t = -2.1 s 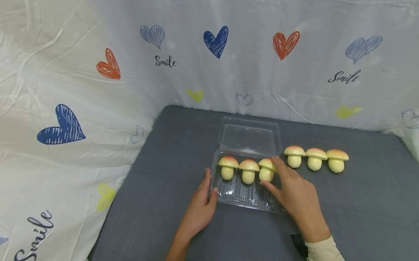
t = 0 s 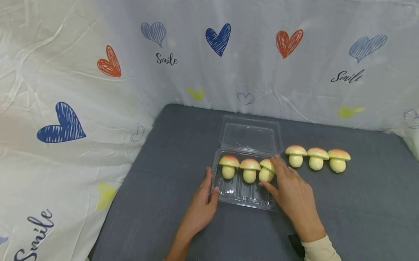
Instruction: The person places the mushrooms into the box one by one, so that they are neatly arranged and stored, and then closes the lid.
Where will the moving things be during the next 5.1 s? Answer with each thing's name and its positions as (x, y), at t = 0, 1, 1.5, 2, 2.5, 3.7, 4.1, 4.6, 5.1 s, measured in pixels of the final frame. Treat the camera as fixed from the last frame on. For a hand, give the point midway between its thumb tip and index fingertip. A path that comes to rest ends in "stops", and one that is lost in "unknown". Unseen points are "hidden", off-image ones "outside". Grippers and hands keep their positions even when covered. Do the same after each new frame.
right hand: (266, 172) (264, 173) (267, 170) (285, 164) (312, 161) (345, 162) (345, 163) (342, 161) (339, 158)

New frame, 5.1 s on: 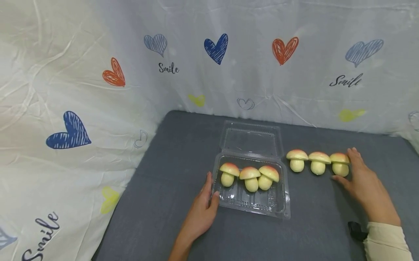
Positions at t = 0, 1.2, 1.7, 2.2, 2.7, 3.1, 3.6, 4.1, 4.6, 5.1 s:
yellow toy mushroom with red-tinted cap: (340, 164) (348, 162) (343, 156) (334, 157) (322, 159) (307, 162) (293, 166) (273, 173) (259, 179) (244, 183)
right hand: (341, 162) (352, 163) (346, 159) (336, 160) (325, 161) (309, 165) (294, 170) (274, 176) (259, 182) (245, 187)

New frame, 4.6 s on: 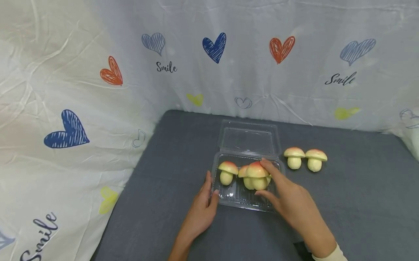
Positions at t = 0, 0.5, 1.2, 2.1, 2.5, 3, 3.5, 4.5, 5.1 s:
yellow toy mushroom with red-tinted cap: (258, 175) (244, 180) (234, 183) (228, 184) (226, 184) (226, 185) (227, 187) (229, 192) (230, 191)
right hand: (258, 179) (244, 184) (234, 188) (228, 187) (227, 188) (228, 189) (227, 190) (231, 192) (234, 193)

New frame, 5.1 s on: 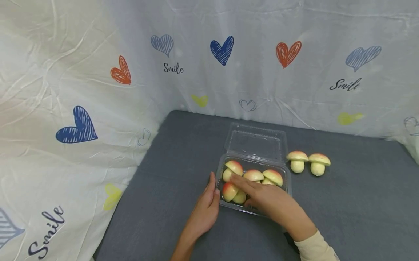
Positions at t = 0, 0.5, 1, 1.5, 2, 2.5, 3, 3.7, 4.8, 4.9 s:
right hand: (238, 194) (261, 175) (303, 160) (319, 160) (320, 160) (319, 162) (320, 163) (327, 165) (322, 162) (320, 163)

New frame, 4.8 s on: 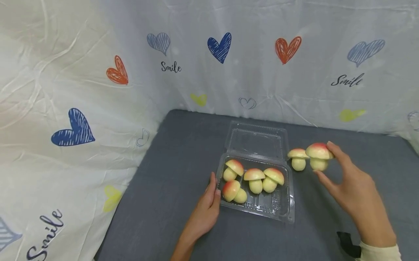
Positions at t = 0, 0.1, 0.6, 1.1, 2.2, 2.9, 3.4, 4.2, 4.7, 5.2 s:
yellow toy mushroom with red-tinted cap: (319, 156) (318, 157) (304, 166) (292, 174) (257, 191) (252, 191) stops
right hand: (323, 160) (322, 161) (308, 169) (296, 177) (259, 194) (256, 195) (255, 195) (255, 196) (274, 185) (298, 167)

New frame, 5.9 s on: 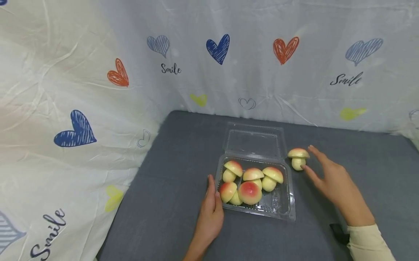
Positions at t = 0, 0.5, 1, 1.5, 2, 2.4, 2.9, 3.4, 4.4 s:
yellow toy mushroom with red-tinted cap: (299, 159) (299, 159) (299, 158) (300, 158) (300, 158) (297, 162) (293, 169) (289, 173) (279, 185)
right hand: (306, 157) (302, 158) (300, 159) (301, 159) (302, 159) (300, 163) (295, 172) (292, 176) (283, 190)

